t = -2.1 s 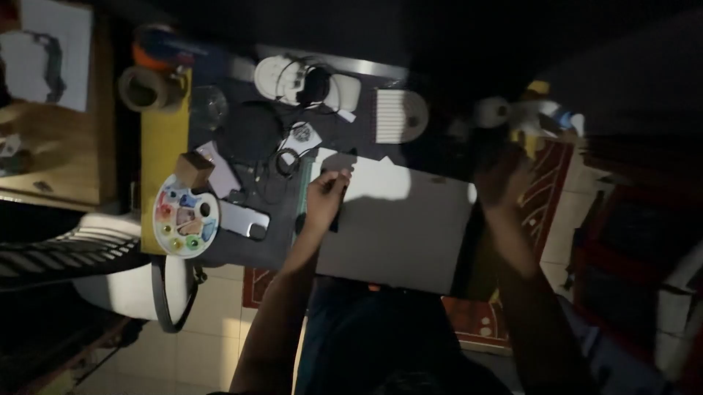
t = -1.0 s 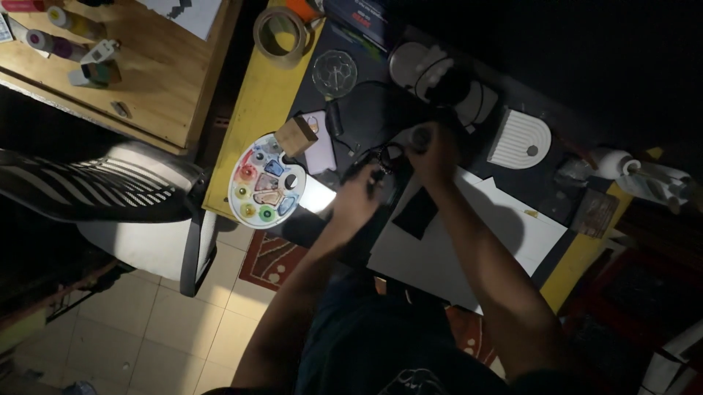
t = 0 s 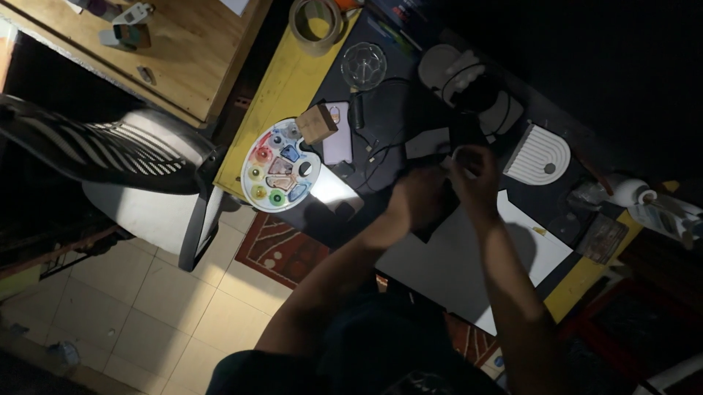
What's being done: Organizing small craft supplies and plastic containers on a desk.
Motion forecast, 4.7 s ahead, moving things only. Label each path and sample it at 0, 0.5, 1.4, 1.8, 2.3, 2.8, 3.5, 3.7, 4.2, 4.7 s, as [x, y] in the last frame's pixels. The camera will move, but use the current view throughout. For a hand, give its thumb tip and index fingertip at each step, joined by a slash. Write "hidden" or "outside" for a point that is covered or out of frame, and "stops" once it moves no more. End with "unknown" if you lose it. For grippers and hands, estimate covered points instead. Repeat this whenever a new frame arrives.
white paint palette: [280, 167] [271, 172] [248, 168] [290, 132] [339, 169] [305, 166] [157, 43] outside outside outside
smartphone: [335, 193] [335, 193] [360, 211] [412, 200] [463, 149] [449, 122] stops
small tape roll: [466, 162] [413, 188] [413, 188] [413, 188] [413, 188] [413, 188] [413, 188] [413, 188] hidden hidden
left hand: [441, 197]/[442, 176] [273, 168]/[245, 155] [205, 167]/[211, 162] [248, 141]/[251, 134] [299, 173]/[304, 167] [258, 201]/[263, 186] [88, 129]/[92, 109] [40, 84]/[52, 74] outside outside
right hand: [451, 161]/[463, 148] [377, 186]/[386, 165] [375, 241]/[376, 195] [411, 233]/[426, 195] [418, 187]/[415, 167] [358, 206]/[350, 191] [224, 79]/[230, 55] [208, 8]/outside outside outside

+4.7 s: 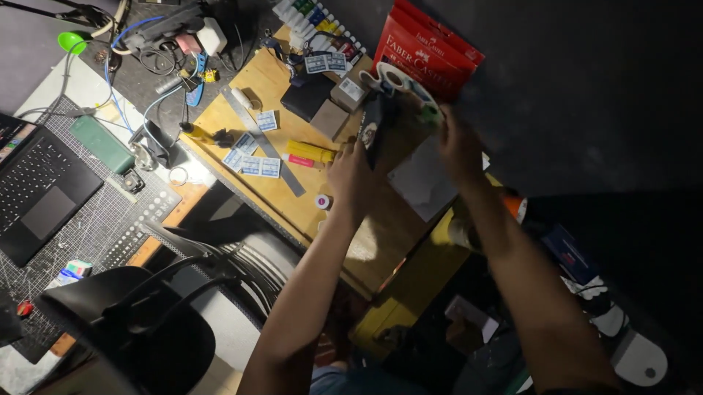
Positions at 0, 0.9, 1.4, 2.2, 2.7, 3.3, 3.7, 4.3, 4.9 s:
white paint palette: [406, 94] [394, 81] stops
dark pencil case with logo: [375, 129] [358, 131] [358, 131] [358, 131] [358, 131] [368, 121] [262, 138] [241, 176] [304, 201]
purple paint bottle: [323, 202] [323, 202] [323, 190] [419, 157] [403, 143] [385, 126] stops
yellow paint bottle: [340, 205] [340, 205] [338, 183] [446, 166] [415, 137] [401, 122] stops
small bottle with pale cap: [329, 225] [329, 225] [329, 225] [329, 225] [329, 225] [329, 225] [329, 225] [330, 203] [360, 171]
left hand: [384, 162]/[363, 148] [297, 202]/[288, 180] [310, 202]/[304, 186] [420, 173]/[418, 144] [391, 124]/[388, 105] [361, 142]/[347, 124] [268, 145]/[247, 136] [248, 184]/[228, 183] [314, 210]/[299, 202]
right hand: [441, 121]/[441, 107] [391, 156]/[398, 155] [322, 195]/[326, 174] [439, 175]/[452, 153] [417, 147]/[426, 126] [412, 137]/[422, 119] [330, 221]/[331, 190] [325, 219]/[322, 202] [352, 182]/[365, 171]

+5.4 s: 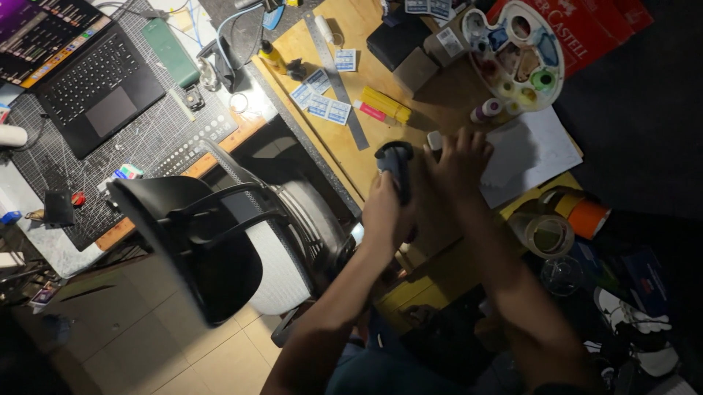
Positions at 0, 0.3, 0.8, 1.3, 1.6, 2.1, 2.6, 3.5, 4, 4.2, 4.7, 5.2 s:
dark pencil case with logo: [398, 181] [397, 184] [398, 219] [420, 378] [420, 378] [420, 378] [420, 378] [420, 378] [420, 378] [420, 378] hidden hidden
small bottle with pale cap: [435, 142] [438, 144] [420, 181] hidden hidden hidden hidden hidden hidden hidden hidden hidden
small green box: [125, 173] [125, 173] [125, 173] [125, 173] [125, 173] [125, 173] [125, 173] [125, 173] [125, 173] [125, 173] [125, 173] [240, 170]
small black and silver sharpener: hidden outside outside outside outside outside outside outside outside outside outside [133, 210]
small blue and white eraser: hidden hidden hidden hidden hidden hidden hidden hidden hidden hidden outside [147, 184]
left hand: [415, 195]/[394, 185] [419, 195]/[387, 180] [406, 258]/[381, 201] outside outside outside outside outside outside outside outside [158, 223]/[125, 197]
right hand: [426, 147]/[447, 143] [431, 154]/[447, 137] [401, 244]/[398, 215] outside outside outside outside outside outside outside outside/[50, 381] [180, 187]/[192, 173]

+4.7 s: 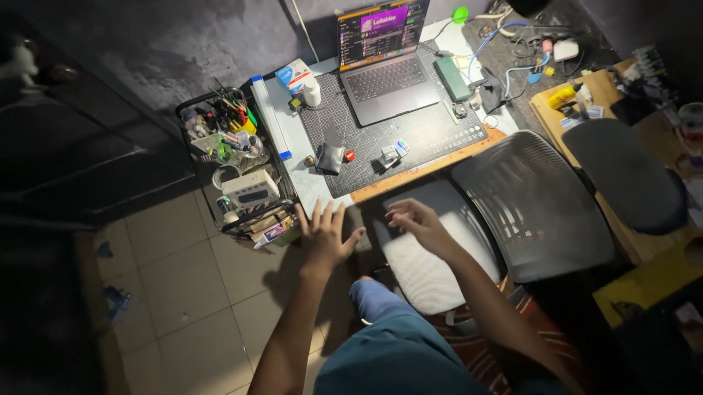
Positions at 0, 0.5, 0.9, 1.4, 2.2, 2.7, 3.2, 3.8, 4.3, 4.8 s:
small green box: [392, 154] [415, 132] [428, 125] [382, 124] [347, 142] [347, 141] [352, 143] [332, 134] [335, 133] [340, 130]
small black and silver sharpener: [384, 163] [406, 136] [392, 135] [372, 133] [301, 132] [300, 128] [299, 124] hidden hidden hidden
small blue and white eraser: [401, 147] [418, 129] [432, 121] [385, 121] [357, 134] [356, 132] [355, 129] [316, 121] [298, 122] [304, 158]
left hand: [363, 230]/[340, 203] [411, 157]/[394, 135] [416, 152]/[410, 139] [373, 153]/[365, 137] [315, 151]/[297, 133] [311, 142]/[297, 128] [308, 143]/[296, 124] [320, 137]/[318, 129] [307, 132]/[304, 132] [301, 169]/[297, 165]
right hand: [394, 221]/[388, 211] [422, 141]/[423, 137] [425, 134]/[428, 129] [383, 135]/[391, 128] [365, 143]/[368, 140] [364, 142]/[368, 138] [363, 143]/[356, 135] [324, 139]/[324, 135] [329, 136]/[329, 132] [344, 126]/[337, 124]

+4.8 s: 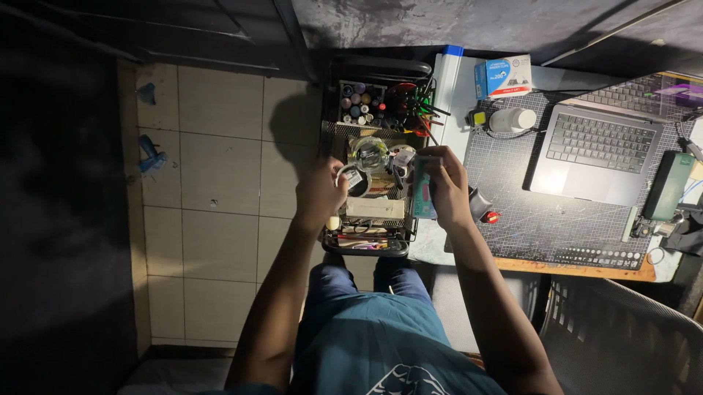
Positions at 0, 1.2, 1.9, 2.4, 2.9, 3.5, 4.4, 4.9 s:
small green box: [425, 187] [430, 179] [408, 150] [378, 148] [375, 149] [367, 146] [480, 164] [613, 178]
clear round plastic jar: [370, 154] [364, 147] [360, 149] [362, 156] [360, 159] [357, 162] [378, 160] [638, 184]
left hand: [344, 179]/[340, 168] [357, 155]/[351, 155] [373, 165]/[350, 143] [374, 166]/[363, 138] [375, 171]/[355, 139] [376, 169]/[355, 135] [368, 169]/[339, 132] [488, 187]/[464, 127]
right hand: [429, 162]/[419, 153] [456, 162]/[437, 140] [416, 152]/[438, 127] [386, 157]/[409, 136] [375, 154]/[390, 132] [364, 159]/[368, 133] [463, 172]/[497, 152] [565, 180]/[599, 163]

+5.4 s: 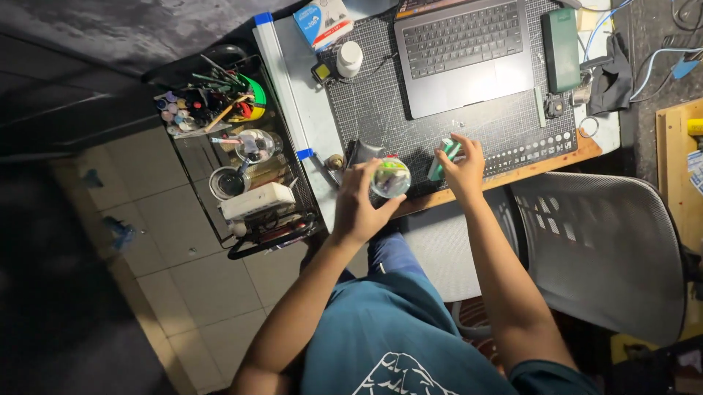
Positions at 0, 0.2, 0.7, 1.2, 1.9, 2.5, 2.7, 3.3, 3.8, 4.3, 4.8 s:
small green box: [444, 159] [443, 152] [424, 173] stops
clear round plastic jar: [390, 179] [409, 183] [410, 185] [422, 161] [411, 172] [410, 169] [410, 169] [410, 169] [410, 169] [410, 169] [398, 107]
slim dark blue cutter: [325, 173] [325, 173] [325, 173] [323, 172] [331, 168] [246, 158] [239, 156] [219, 184] [232, 180] [212, 175] [212, 175]
small flat gray piece: hidden hidden hidden hidden hidden hidden hidden hidden hidden [435, 130] [431, 97]
left hand: [403, 196]/[378, 160] [417, 204]/[400, 168] [424, 199]/[412, 166] [347, 185]/[325, 175] [343, 190]/[322, 168] [254, 159]/[249, 152] [252, 160]/[248, 149] [231, 173]/[221, 171] [253, 170]/[213, 168] [392, 146]/[382, 137] [388, 129]/[382, 123]
right hand: [438, 152]/[452, 136] [432, 144]/[449, 129] [408, 201]/[420, 161] [415, 172]/[438, 136] [416, 184]/[451, 150] [447, 160]/[468, 149] [451, 161]/[466, 152] [414, 163]/[422, 149] [411, 160]/[415, 150] [436, 127]/[438, 118] [424, 125]/[425, 104]

